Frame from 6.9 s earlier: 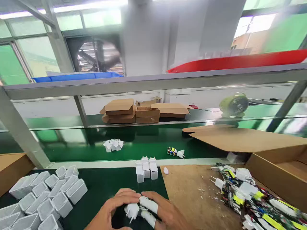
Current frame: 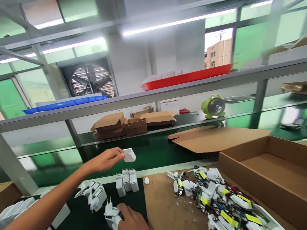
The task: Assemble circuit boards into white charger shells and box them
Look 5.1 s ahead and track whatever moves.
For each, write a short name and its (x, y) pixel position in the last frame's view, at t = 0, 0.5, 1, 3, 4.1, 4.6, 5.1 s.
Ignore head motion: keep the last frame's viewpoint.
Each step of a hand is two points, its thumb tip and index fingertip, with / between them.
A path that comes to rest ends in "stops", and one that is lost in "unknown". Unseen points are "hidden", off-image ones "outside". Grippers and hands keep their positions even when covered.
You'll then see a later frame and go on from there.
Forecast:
white charger with plug cap: (112, 215) (115, 208) (115, 208) (109, 212) (112, 197) (114, 181) (118, 180)
empty white charger shell: (129, 155) (70, 170) (70, 176) (66, 192) stops
left hand: (126, 154)/(124, 164) (64, 176)/(65, 185) (68, 181)/(67, 186) (108, 226)/(102, 199) (112, 207)/(109, 199) (115, 193)/(123, 166) (120, 192)/(124, 162)
right hand: (117, 226)/(115, 223) (133, 220)/(119, 217) (132, 218)/(119, 216) (115, 205)/(115, 206) (121, 203)/(121, 196) (139, 194)/(137, 185) (142, 194)/(141, 176)

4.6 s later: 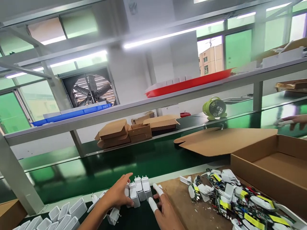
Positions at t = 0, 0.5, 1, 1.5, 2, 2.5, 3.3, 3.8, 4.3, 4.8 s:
white charger with plug cap: (97, 201) (97, 201) (102, 205) (108, 211) (114, 216) (121, 221) (119, 219) (115, 211) (118, 194) (118, 194)
white charger with plug cap: (105, 202) (105, 202) (105, 202) (111, 214) outside outside outside outside outside outside
white charger with plug cap: (114, 215) (114, 215) (114, 215) (118, 219) outside hidden hidden hidden outside outside
left hand: (129, 205)/(133, 174) (134, 204)/(134, 171) outside/(113, 185) outside/(119, 205) (114, 218)/(116, 205) (118, 218)/(122, 210) (120, 228)/(123, 217) (118, 217)/(120, 210) (110, 221)/(113, 204) (112, 224)/(106, 223)
right hand: (155, 204)/(152, 194) (157, 204)/(154, 184) (149, 212)/(140, 197) (144, 223)/(135, 203) outside/(126, 228) outside/(128, 211) outside/(121, 204) outside/(123, 207) outside/(109, 221) outside/(113, 228)

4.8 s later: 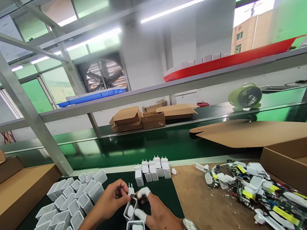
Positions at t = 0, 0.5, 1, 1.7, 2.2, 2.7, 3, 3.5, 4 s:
white charger with plug cap: (130, 206) (133, 202) (135, 201) (132, 176) (129, 174) stops
white charger with plug cap: (136, 226) (136, 226) (136, 226) (135, 228) (135, 210) (130, 212) (131, 214) (130, 218) (133, 218)
left hand: (134, 196)/(127, 194) (133, 198)/(133, 198) (132, 208)/(137, 205) (132, 178)/(132, 177) outside/(134, 207) (126, 207)/(126, 194) (130, 217)/(130, 208) (130, 229)/(129, 205) (132, 226)/(130, 215)
right hand: (137, 213)/(133, 199) (136, 209)/(133, 190) (136, 210)/(136, 200) outside/(131, 206) (139, 214)/(133, 208) unknown

